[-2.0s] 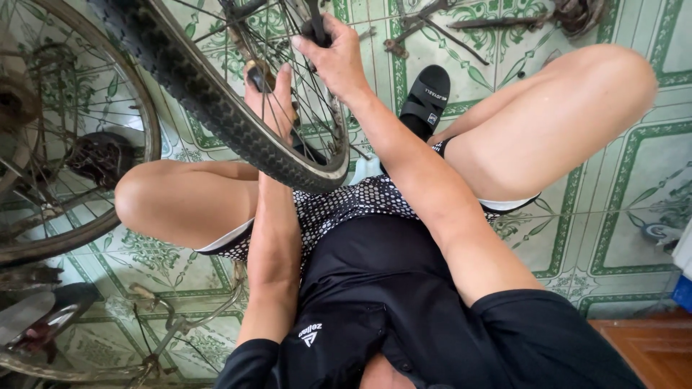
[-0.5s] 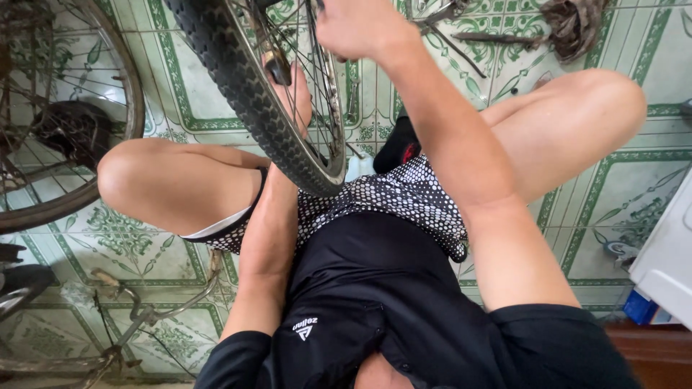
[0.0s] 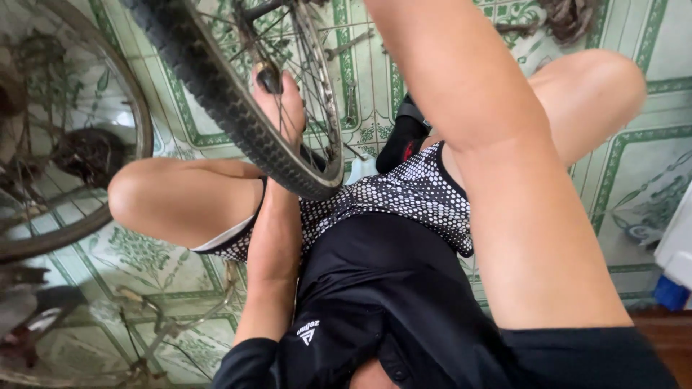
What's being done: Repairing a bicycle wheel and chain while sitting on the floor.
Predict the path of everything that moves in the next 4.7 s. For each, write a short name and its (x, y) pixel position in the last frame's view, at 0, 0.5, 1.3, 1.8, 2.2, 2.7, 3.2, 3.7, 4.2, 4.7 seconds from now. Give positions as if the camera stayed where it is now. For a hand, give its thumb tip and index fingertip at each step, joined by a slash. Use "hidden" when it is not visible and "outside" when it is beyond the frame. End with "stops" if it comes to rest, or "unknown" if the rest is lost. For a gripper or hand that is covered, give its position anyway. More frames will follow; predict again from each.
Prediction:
bicycle wheel with black knobby tire: (249, 65) (226, 63) (229, 62) (232, 67) (231, 70) (234, 73) (248, 67) (246, 64) (247, 64) (255, 64)
black-handled pliers: (333, 14) (358, 15) (332, 9) (326, 15) (321, 19) (315, 25) (316, 41) stops

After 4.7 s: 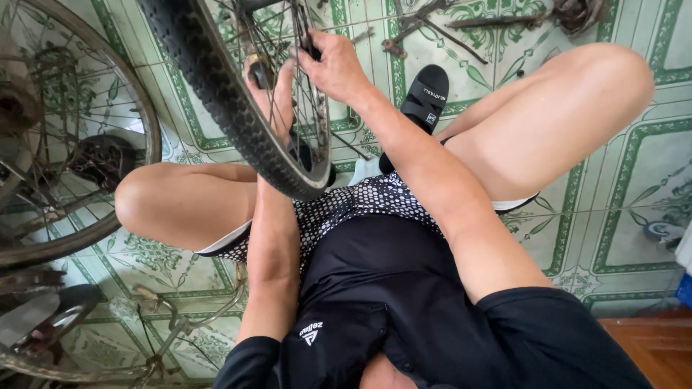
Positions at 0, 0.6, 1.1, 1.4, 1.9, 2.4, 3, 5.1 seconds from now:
bicycle wheel with black knobby tire: (249, 63) (231, 68) (233, 69) (237, 71) (254, 72) (239, 50) (233, 60) (228, 73)
black-handled pliers: (307, 41) (322, 35) (318, 30) (317, 23) (311, 29) (323, 31) (311, 50) hidden
left hand: (287, 63)/(267, 63) (273, 69)/(269, 70) (271, 69)/(265, 66) (273, 70)/(266, 71) (280, 77)/(267, 82) (280, 68)/(275, 67) (274, 63)/(271, 65) (274, 73)/(273, 76)
right hand: (293, 51)/(302, 51) (317, 50)/(312, 11) (312, 44)/(299, 2) (312, 38)/(294, 2) (307, 42)/(308, 36) (294, 8)/(305, 28) (296, 56)/(300, 56) unknown

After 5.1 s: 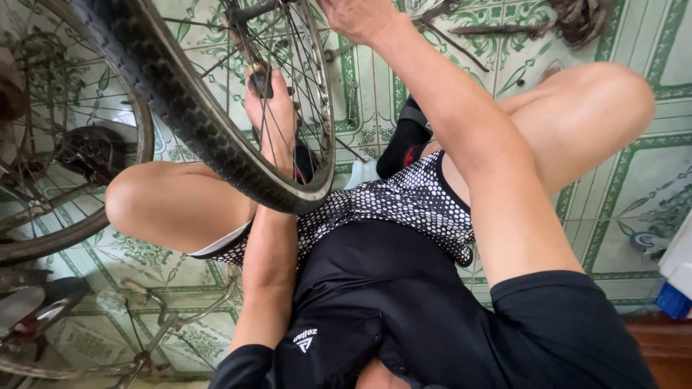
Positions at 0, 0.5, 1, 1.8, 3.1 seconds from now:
bicycle wheel with black knobby tire: (227, 70) (219, 72) (222, 72) (247, 72) (250, 69)
black-handled pliers: hidden hidden hidden (303, 22) (311, 45)
left hand: (275, 72)/(274, 74) (276, 74)/(272, 69) (277, 74)/(274, 75) (277, 69)/(260, 61) (284, 67)/(266, 63)

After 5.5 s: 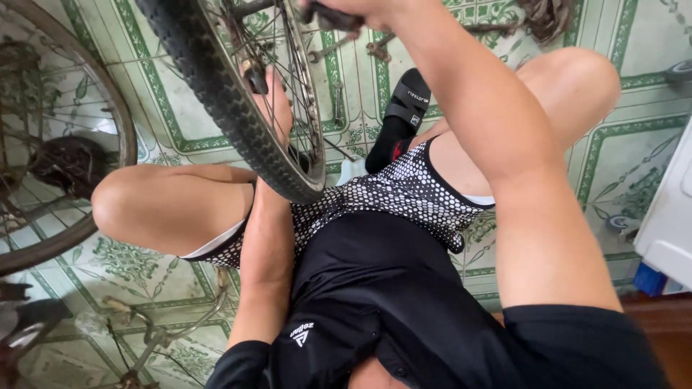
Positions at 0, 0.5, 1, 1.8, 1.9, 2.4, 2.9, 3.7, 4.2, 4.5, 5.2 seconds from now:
bicycle wheel with black knobby tire: (243, 67) (226, 65) (219, 63) (218, 61) (215, 60) (226, 62) (223, 63) (205, 67) (217, 68) stops
black-handled pliers: (333, 16) hidden hidden (305, 28) (306, 27) (302, 44) (300, 41) (309, 33) (296, 28) (297, 33) (317, 26)
left hand: (269, 69)/(262, 83) (271, 70)/(270, 75) (270, 67)/(271, 78) (271, 68)/(269, 72) (271, 67)/(268, 70) (268, 62)/(272, 68) (265, 64)/(268, 71) (261, 67)/(263, 75) (266, 68)/(267, 73) (265, 69)/(263, 70) (265, 68)/(264, 76)

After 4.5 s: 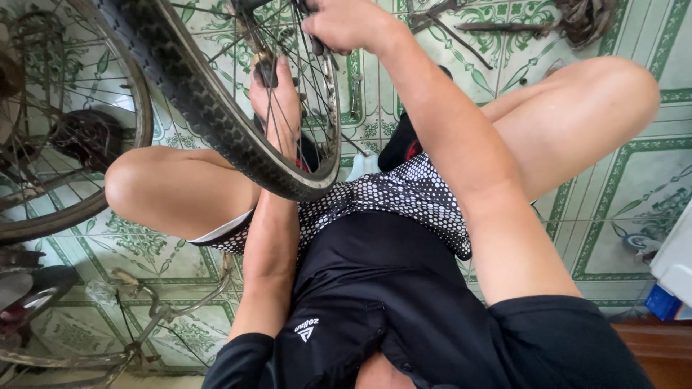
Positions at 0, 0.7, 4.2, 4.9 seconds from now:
black-handled pliers: (314, 24) (334, 16) hidden (318, 38)

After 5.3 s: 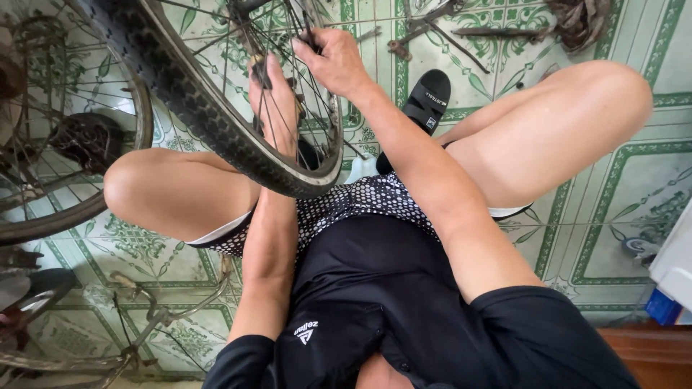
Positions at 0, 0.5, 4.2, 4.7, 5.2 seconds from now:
bicycle wheel with black knobby tire: (227, 59) (308, 64) (199, 85) (141, 232) (89, 364)
black-handled pliers: (309, 38) (333, 42) outside outside (327, 19)
pliers with black and yellow handles: (259, 70) (282, 67) (259, 80) stops
left hand: (269, 59)/(277, 69) (274, 68)/(269, 55) (133, 212)/(124, 198) unknown
right hand: (295, 44)/(301, 48) (313, 43)/(324, 54) outside outside (312, 17)/(324, 2)

